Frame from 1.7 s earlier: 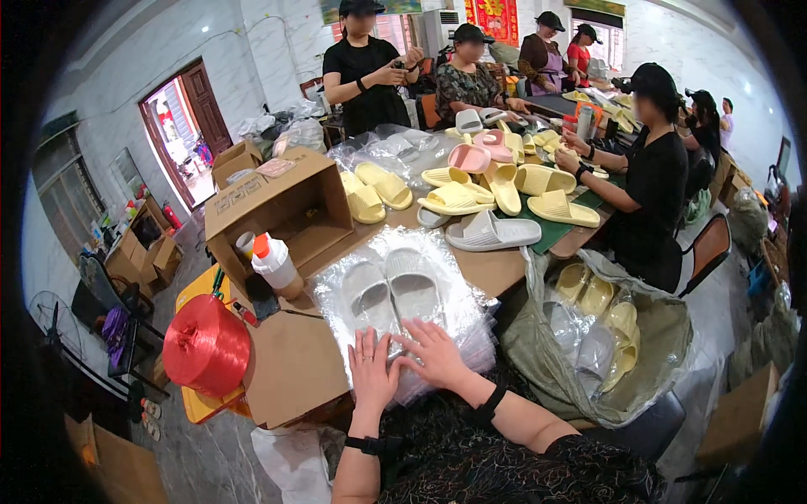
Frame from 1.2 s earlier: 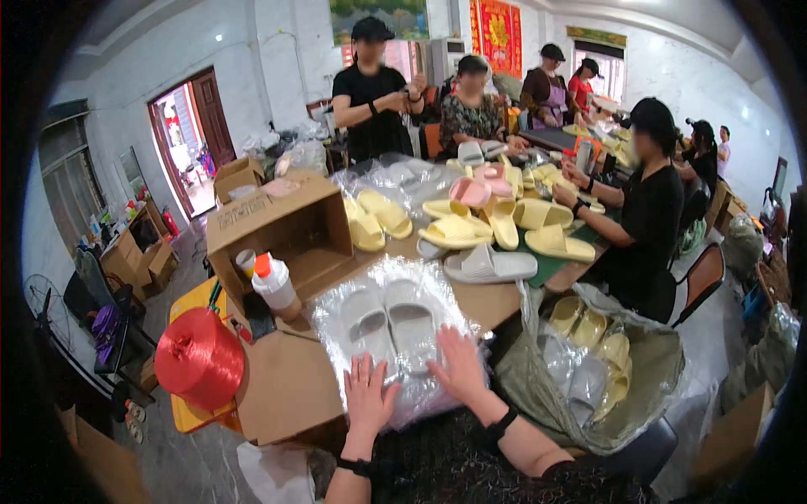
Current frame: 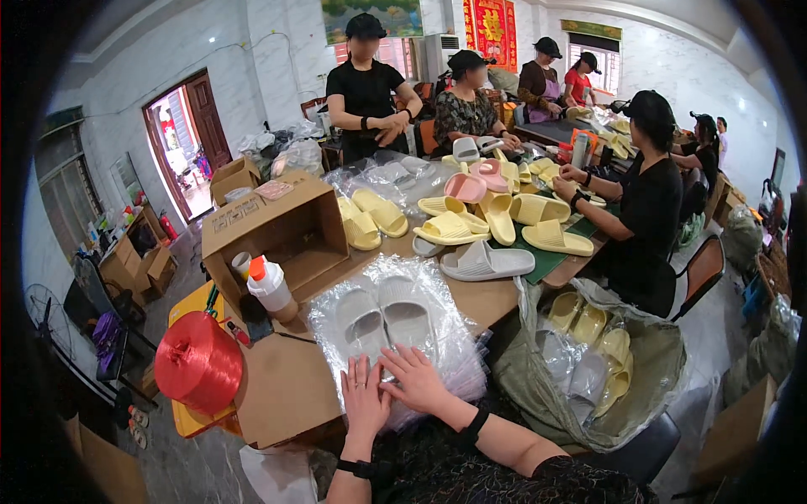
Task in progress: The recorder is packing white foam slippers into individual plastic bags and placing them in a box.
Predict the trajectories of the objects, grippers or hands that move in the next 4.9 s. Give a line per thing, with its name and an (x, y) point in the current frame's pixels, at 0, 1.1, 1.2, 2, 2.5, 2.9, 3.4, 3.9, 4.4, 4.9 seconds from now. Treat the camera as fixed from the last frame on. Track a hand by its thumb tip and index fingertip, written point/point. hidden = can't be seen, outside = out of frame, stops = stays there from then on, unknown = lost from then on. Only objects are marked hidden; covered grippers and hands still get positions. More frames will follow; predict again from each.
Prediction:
bagged pair of white slippers: (385, 324) (385, 324) (385, 324) (411, 314) (408, 311) (411, 310) (433, 313) (587, 351) (581, 347) (573, 354)
left hand: (391, 387)/(379, 365) (389, 385)/(358, 358) (388, 385)/(355, 358) (395, 387)/(362, 363) stops
right hand: (384, 384)/(381, 358) (376, 359)/(394, 329) (375, 358)/(394, 329) (405, 335)/(423, 321) (407, 308)/(417, 309) (402, 309)/(418, 304) (445, 305)/(454, 307) (584, 347)/(589, 346) (567, 346)/(572, 339) (479, 276)/(490, 259)

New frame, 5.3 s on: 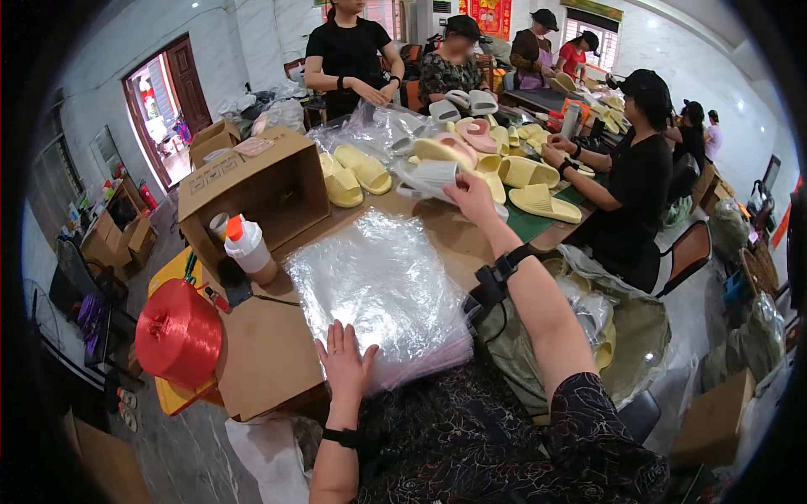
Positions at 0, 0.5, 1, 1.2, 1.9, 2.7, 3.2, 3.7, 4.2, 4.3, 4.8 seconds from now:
white foam slipper: (439, 180) (368, 215) (345, 321) (345, 321) (396, 261) (483, 328) (470, 331) (457, 344) (455, 348) stops
white foam slipper: (416, 189) (369, 285) (369, 285) (354, 282) (422, 234) (511, 301) (500, 292) (499, 303) (501, 303) (501, 305) (499, 298)
left hand: (373, 346)/(347, 327) (373, 345)/(347, 326) (370, 353)/(357, 330) (370, 352)/(357, 329) (374, 349)/(348, 330) (395, 358)/(379, 328) (396, 355)/(381, 330) (406, 366)/(397, 336) (391, 352)/(394, 336) stops
right hand: (444, 190)/(451, 187) (393, 226)/(399, 222) (351, 315)/(354, 295) (357, 305)/(370, 282) (416, 239)/(423, 239) (517, 315)/(512, 308) (503, 318)/(502, 304) (488, 335)/(482, 318) (478, 339)/(475, 321) stops

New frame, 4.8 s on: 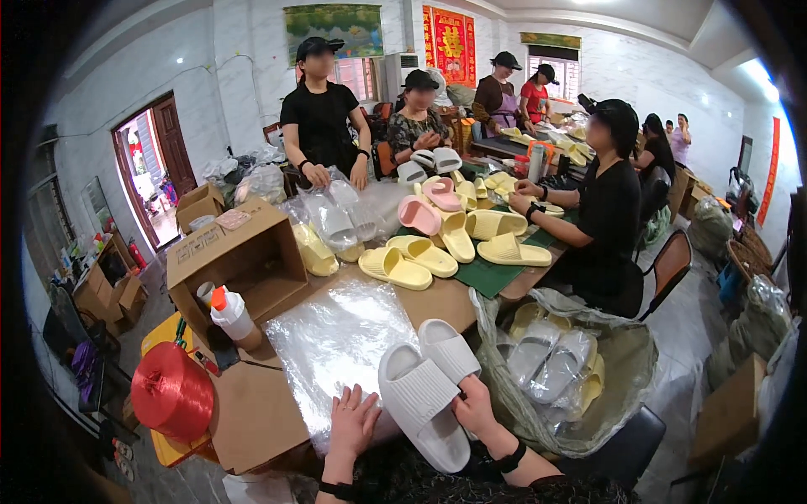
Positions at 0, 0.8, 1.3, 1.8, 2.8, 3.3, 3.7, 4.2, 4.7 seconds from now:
white foam slipper: (422, 403) (487, 364) (468, 373) (467, 378) (445, 390) (413, 426) (441, 406) (677, 396) (657, 383)
white foam slipper: (451, 359) (522, 323) (502, 330) (498, 333) (474, 342) (433, 366) (459, 352) (670, 350) (650, 342)
left hand: (378, 411)/(377, 396) (363, 415)/(364, 395) (367, 418)/(366, 395) (369, 418)/(368, 396) (366, 422)/(369, 397) (373, 422)/(367, 396) (379, 421)/(378, 397) stops
right hand: (451, 394)/(448, 377) (503, 362)/(509, 339) (489, 368)/(489, 348) (486, 371)/(487, 350) (466, 381)/(467, 359) (440, 405)/(434, 384) (465, 388)/(459, 375) (554, 363)/(532, 356) (552, 350)/(531, 341)

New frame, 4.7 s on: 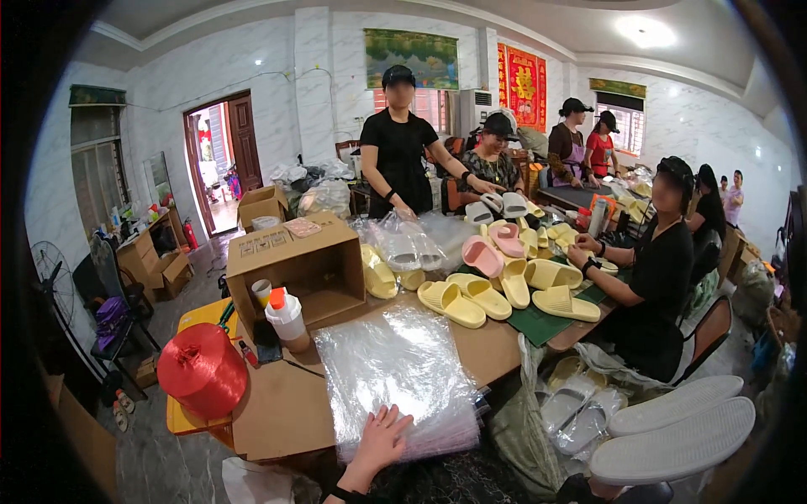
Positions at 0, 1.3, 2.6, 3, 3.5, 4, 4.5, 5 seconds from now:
white foam slipper: (675, 444) (652, 430) (618, 421) (530, 421) (443, 469) (438, 464) (411, 428) (379, 370)
white foam slipper: (676, 403) (648, 393) (619, 387) (551, 403) (439, 423) (458, 414) (450, 394) (422, 354)
left hand: (404, 438)/(411, 417) (404, 438)/(411, 417) (403, 440)/(410, 417) (403, 439)/(410, 416) (395, 410)/(398, 411) (403, 411)/(412, 396) (425, 435)/(440, 414) (404, 436)/(426, 414)
right hand: (584, 401)/(566, 389) (593, 434)/(578, 420) (591, 457)/(580, 440) (564, 411)/(538, 404) (451, 449)/(441, 439) (451, 443)/(456, 437) (428, 418)/(432, 408) (397, 359)/(403, 356)

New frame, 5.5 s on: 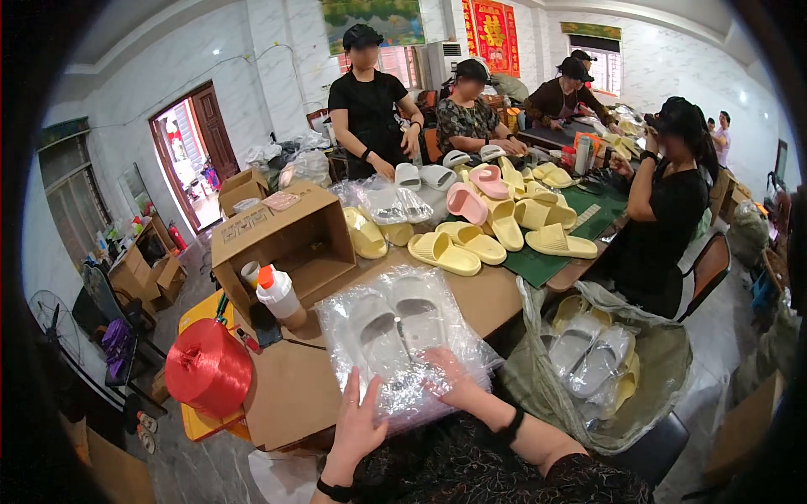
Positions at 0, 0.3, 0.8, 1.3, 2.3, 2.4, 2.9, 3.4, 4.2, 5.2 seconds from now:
left hand: (383, 417)/(378, 379) (353, 418)/(344, 387) (349, 418)/(347, 392) (366, 414)/(350, 385) (343, 400)/(347, 395) (347, 401)/(350, 396) (345, 405)/(348, 404) (340, 376)/(345, 373) (388, 389)/(371, 360) (245, 336)/(243, 330)
right hand: (421, 380)/(421, 355) (482, 390)/(473, 386) (471, 375)/(468, 370) (473, 370)/(466, 360) (459, 368)/(463, 380) (460, 367)/(462, 379) (469, 366)/(466, 372) (479, 321)/(472, 325) (416, 384)/(411, 359) (409, 389)/(405, 360)

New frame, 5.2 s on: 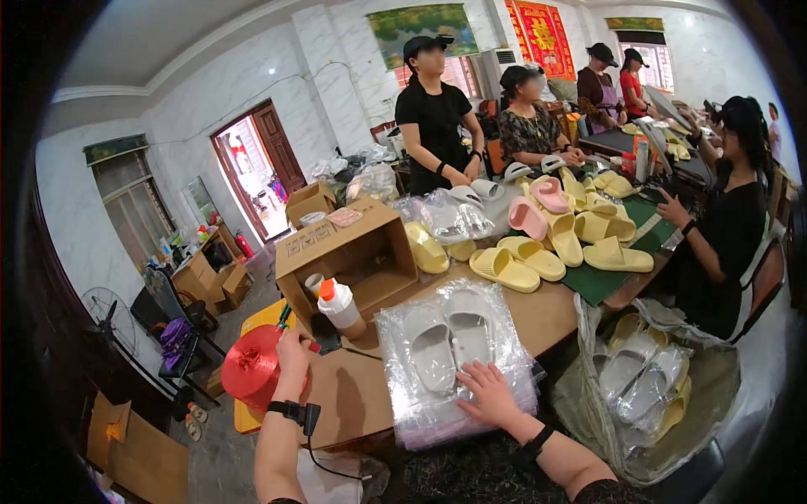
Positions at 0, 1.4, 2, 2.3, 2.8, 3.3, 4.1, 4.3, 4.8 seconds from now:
white foam slipper: (470, 331) (470, 331) (470, 331) (470, 331) (470, 331) (470, 331) (470, 331) (471, 314) (472, 316)
small red and black tool: (310, 344) (419, 192) (460, 135) (460, 135) hidden hidden hidden hidden hidden
left hand: (303, 341)/(302, 335) (413, 192)/(409, 187) (450, 260)/(447, 243) (442, 390)/(438, 355) (443, 404)/(428, 374) (447, 400)/(429, 369) (450, 400)/(413, 367) (453, 402)/(417, 367) (447, 403)/(406, 367)
right hand: (457, 402)/(457, 373) (454, 411)/(452, 381) (454, 410)/(453, 378) (454, 405)/(453, 373) (438, 410)/(437, 379) (488, 378)/(499, 343) (458, 341)/(470, 330) (440, 331)/(461, 326) (447, 323)/(453, 322)

